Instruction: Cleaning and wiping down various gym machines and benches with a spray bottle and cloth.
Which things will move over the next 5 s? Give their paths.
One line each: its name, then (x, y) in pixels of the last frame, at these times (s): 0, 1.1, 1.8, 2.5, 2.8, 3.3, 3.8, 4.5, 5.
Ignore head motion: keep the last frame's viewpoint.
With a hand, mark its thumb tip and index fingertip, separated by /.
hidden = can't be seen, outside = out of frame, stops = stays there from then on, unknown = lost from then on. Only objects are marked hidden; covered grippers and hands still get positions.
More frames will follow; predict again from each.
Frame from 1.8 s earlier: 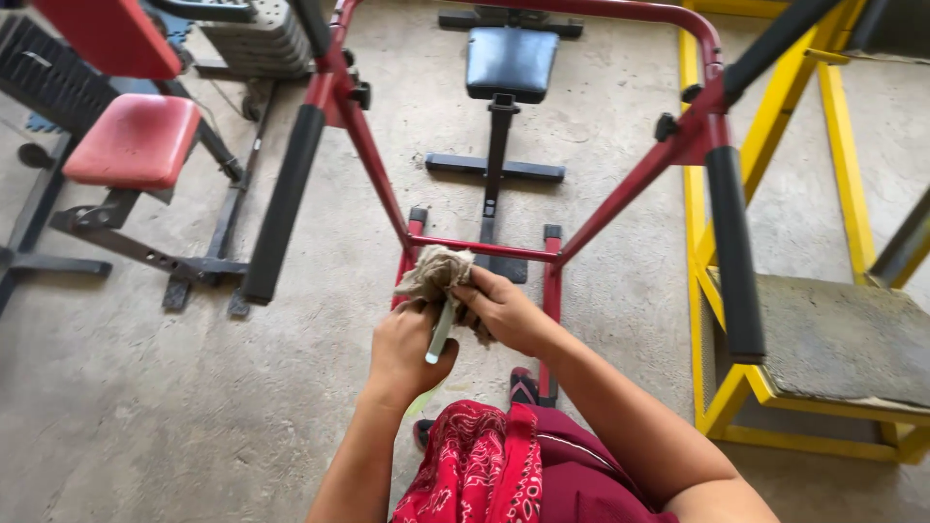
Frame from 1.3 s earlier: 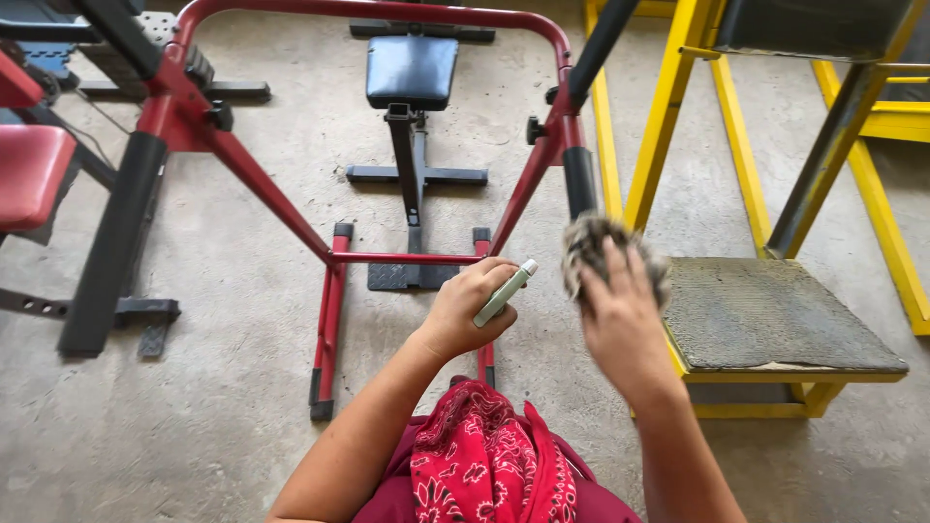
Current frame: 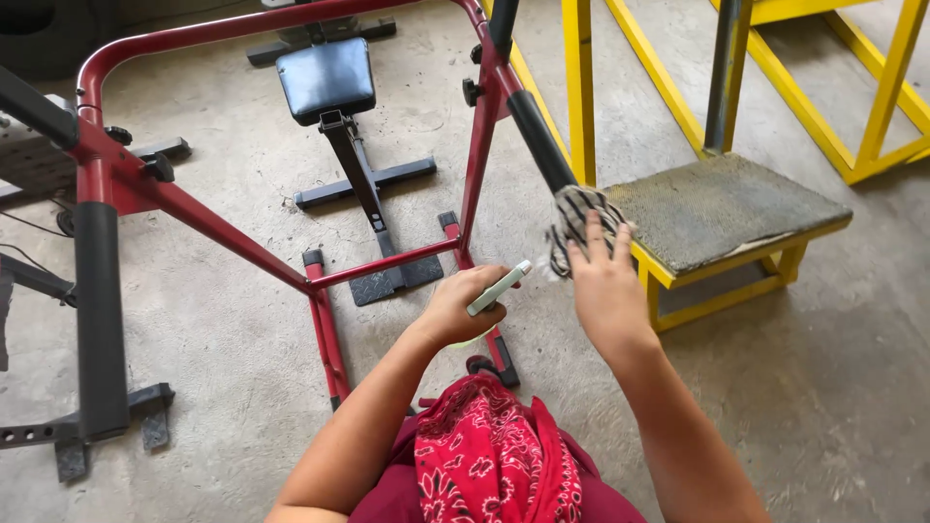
pale green spray bottle: (488, 301) (403, 345) (386, 272) (349, 268) (329, 270) (274, 298) (268, 320) (236, 362) (223, 367)
striped beige cleaning cloth: (584, 225) (423, 277) (469, 151) (450, 222) (440, 225) (304, 267) (386, 250) (272, 295) (271, 304)
left hand: (500, 312)/(514, 286) (408, 357)/(406, 333) (392, 278)/(395, 256) (356, 269)/(358, 254) (336, 271)/(335, 259) (282, 296)/(269, 285) (276, 321)/(264, 310) (242, 360)/(226, 353) (225, 368)/(210, 362)
right hand: (589, 273)/(575, 239) (438, 290)/(436, 288) (464, 177)/(465, 156) (445, 234)/(445, 224) (423, 230)/(426, 223) (312, 281)/(291, 273) (384, 265)/(382, 256) (278, 306)/(278, 304) (286, 422)/(273, 419)

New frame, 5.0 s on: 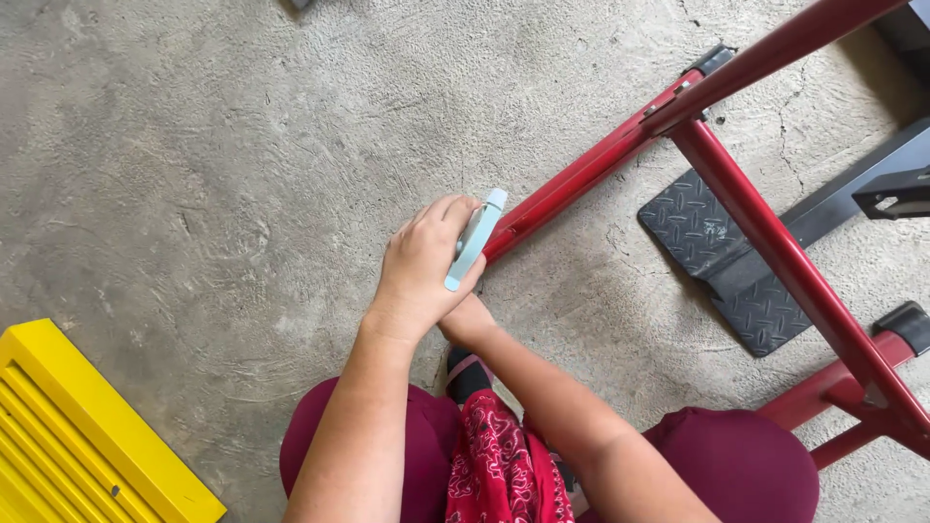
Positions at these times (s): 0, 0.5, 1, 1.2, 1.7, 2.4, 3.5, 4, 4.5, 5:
pale green spray bottle: (474, 244) (498, 254) (527, 268) (558, 283) (607, 297) (571, 295) (629, 299) (695, 318) (689, 443) outside
striped beige cleaning cloth: (608, 150) (589, 149) (580, 199) (585, 216) hidden outside (693, 199) (768, 302) (714, 400) outside
left hand: (474, 250)/(474, 207) (500, 264)/(507, 219) (524, 289)/(529, 256) (565, 294)/(573, 272) (612, 311)/(630, 268) (578, 307)/(591, 256) (628, 315)/(651, 278) (681, 334)/(709, 310) (692, 464)/(706, 439) outside
right hand: (434, 295)/(431, 264) (599, 183)/(577, 161) (594, 237)/(581, 215) (612, 254)/(605, 225) unknown

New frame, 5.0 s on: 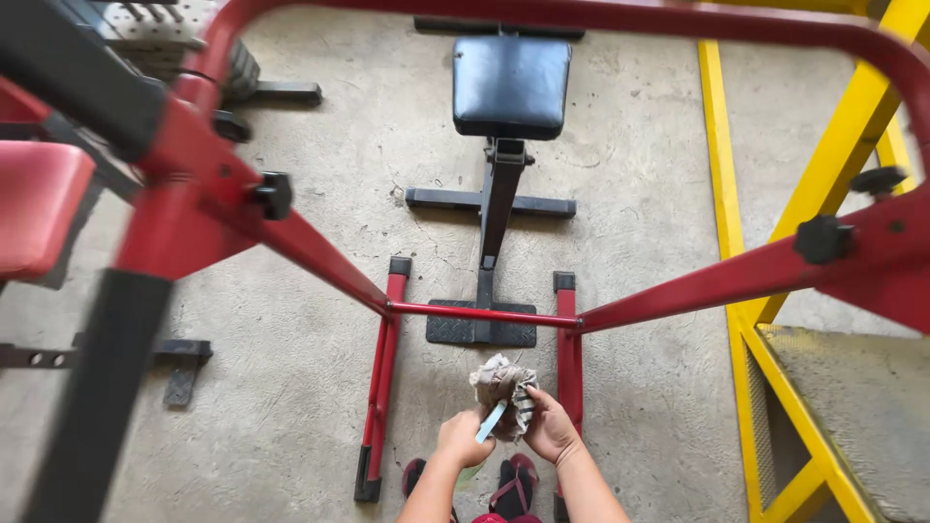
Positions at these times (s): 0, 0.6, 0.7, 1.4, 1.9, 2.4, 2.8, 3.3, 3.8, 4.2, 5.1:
pale green spray bottle: (485, 431) (495, 465) (497, 475) outside outside outside outside outside outside outside outside
striped beige cleaning cloth: (504, 392) (494, 374) (507, 387) (351, 323) (145, 328) (171, 261) (84, 450) (52, 506) outside outside outside
left hand: (491, 440)/(487, 419) (512, 459)/(498, 430) (519, 481)/(506, 445) outside outside outside outside outside outside outside outside
right hand: (532, 388)/(513, 387) (527, 387)/(499, 372) (544, 397)/(515, 382) (379, 326)/(352, 346) (163, 386)/(160, 357) (170, 313)/(188, 291) (123, 474)/(105, 459) outside/(80, 508) outside outside outside

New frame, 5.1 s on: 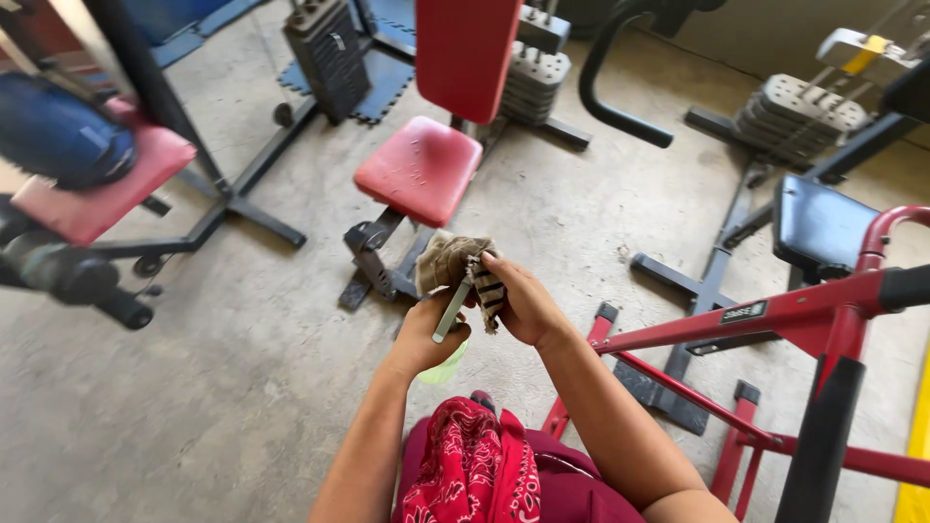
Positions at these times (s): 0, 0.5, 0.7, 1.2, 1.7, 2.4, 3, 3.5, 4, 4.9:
pale green spray bottle: (448, 325) (507, 233) (507, 190) (560, 115) (616, 77) (594, 86) (596, 99) (607, 91) (612, 86) (600, 96)
striped beige cleaning cloth: (462, 269) (569, 215) (590, 208) (675, 126) (615, 116) (603, 121) outside outside outside outside
left hand: (465, 328)/(472, 301) (519, 246)/(536, 219) (529, 191)/(536, 175) (570, 117)/(584, 96) (624, 83)/(642, 39) (606, 99)/(624, 69) (604, 105)/(623, 86) (614, 97)/(633, 79) (618, 92)/(636, 73) (608, 103)/(625, 81)
right hand: (488, 256)/(468, 270) (606, 217)/(579, 201) (626, 208)/(602, 190) (650, 118)/(667, 112) (608, 129)/(613, 90) (595, 136)/(607, 131) outside outside outside outside

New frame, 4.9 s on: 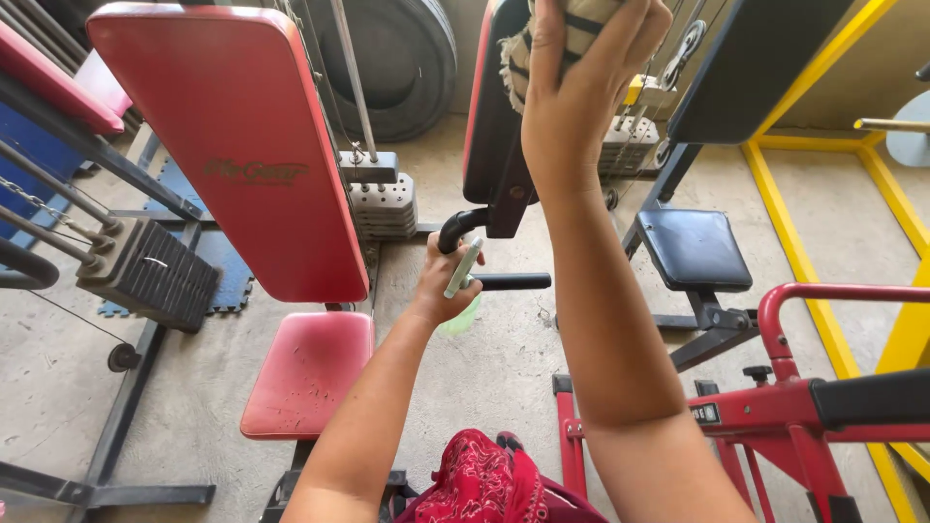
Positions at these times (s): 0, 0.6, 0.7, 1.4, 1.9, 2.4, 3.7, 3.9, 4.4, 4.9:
pale green spray bottle: (461, 283) (464, 287) (464, 292) (460, 305) (462, 296) (458, 301) (424, 360) (425, 368) (438, 335) (464, 263)
striped beige cleaning cloth: (559, 36) (527, 233) (541, 206) (471, 172) (514, 84) (511, 181) (447, 249) (444, 263) (517, 274) (559, 77)
left hand: (470, 285)/(477, 262) (474, 289)/(479, 264) (473, 291)/(479, 265) (474, 297)/(477, 264) (473, 298)/(479, 276) (470, 297)/(475, 274) (436, 360)/(433, 339) (436, 367)/(433, 345) (450, 334)/(449, 315) (476, 263)/(486, 231)
right hand: (548, 13)/outside (516, 237)/(539, 218) (519, 217)/(564, 186) (446, 196)/(453, 168) (483, 115)/(471, 87) (479, 214)/(490, 193) (438, 264)/(437, 249) (444, 290)/(434, 280) (523, 260)/(523, 270) (679, 68)/(683, 27)

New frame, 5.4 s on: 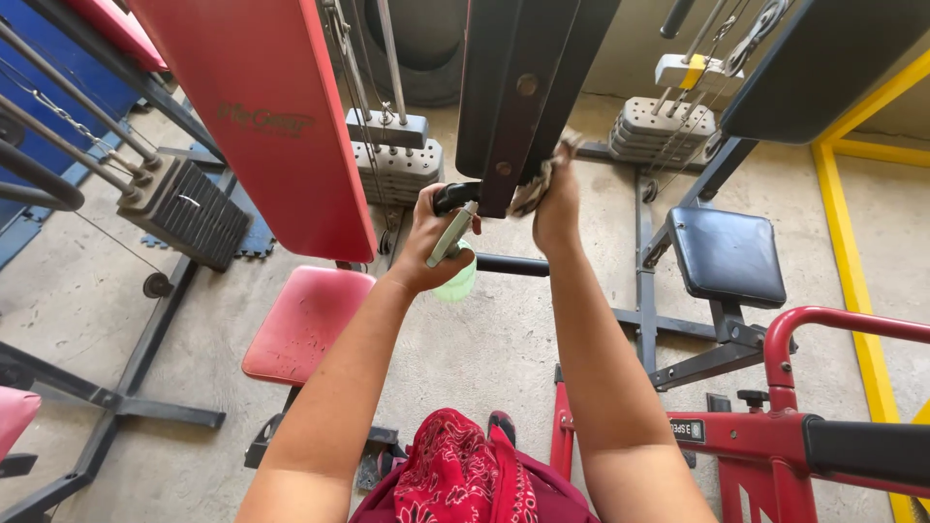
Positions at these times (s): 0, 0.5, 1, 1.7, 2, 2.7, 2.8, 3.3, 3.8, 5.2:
pale green spray bottle: (453, 250) (444, 252) (452, 229) (446, 228) (447, 232) (437, 262) (441, 267) (393, 318) (358, 372) (277, 227)
striped beige cleaning cloth: (542, 177) (652, 4) outside (534, 174) (568, 37) (472, 138) (480, 156) (445, 180) (362, 332) outside
left hand: (464, 252)/(476, 229) (456, 253)/(464, 232) (463, 233)/(475, 203) (458, 230)/(466, 203) (459, 234)/(466, 213) (460, 253)/(469, 222) (468, 253)/(476, 212) (408, 317)/(412, 294) (372, 365)/(368, 336) (288, 218)/(285, 189)
right hand: (565, 153)/(538, 156) outside outside (535, 172)/(534, 154) (545, 84)/(577, 50) (432, 165)/(437, 144) (430, 181)/(435, 170) (402, 201)/(391, 189) (371, 307)/(363, 309) (241, 1)/outside

